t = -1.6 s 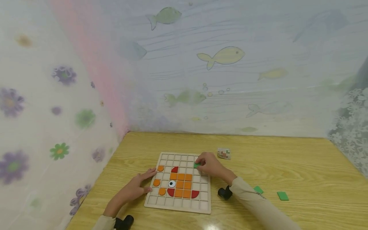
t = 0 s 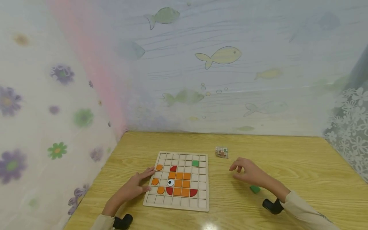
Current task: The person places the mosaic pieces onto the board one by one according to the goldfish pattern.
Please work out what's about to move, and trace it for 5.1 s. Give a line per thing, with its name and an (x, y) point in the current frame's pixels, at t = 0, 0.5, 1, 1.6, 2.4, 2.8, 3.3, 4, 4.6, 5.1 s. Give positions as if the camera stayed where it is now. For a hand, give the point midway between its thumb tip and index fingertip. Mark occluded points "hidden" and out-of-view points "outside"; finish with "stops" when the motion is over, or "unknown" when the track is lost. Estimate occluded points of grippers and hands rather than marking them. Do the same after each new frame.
green square tile: (255, 189) (255, 189) (254, 187) (252, 188) (249, 189) (242, 185) (228, 180) (210, 174) (202, 170) (195, 170)
right hand: (229, 173) (241, 180) (249, 188) (247, 190) (245, 191) (238, 186) (226, 179) (208, 174) (200, 171) (194, 171)

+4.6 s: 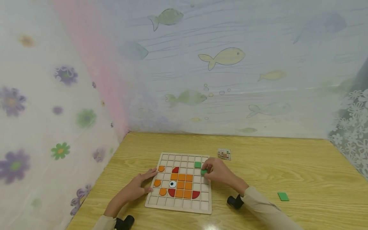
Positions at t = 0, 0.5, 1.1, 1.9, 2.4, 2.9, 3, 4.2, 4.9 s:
green square tile: (283, 196) (283, 196) (283, 196) (283, 196) (283, 196) (283, 196) (283, 196) (271, 196) (249, 187)
right hand: (202, 173) (197, 172) (197, 171) (237, 180) (262, 188) (273, 198) (273, 198) (267, 196) (246, 187)

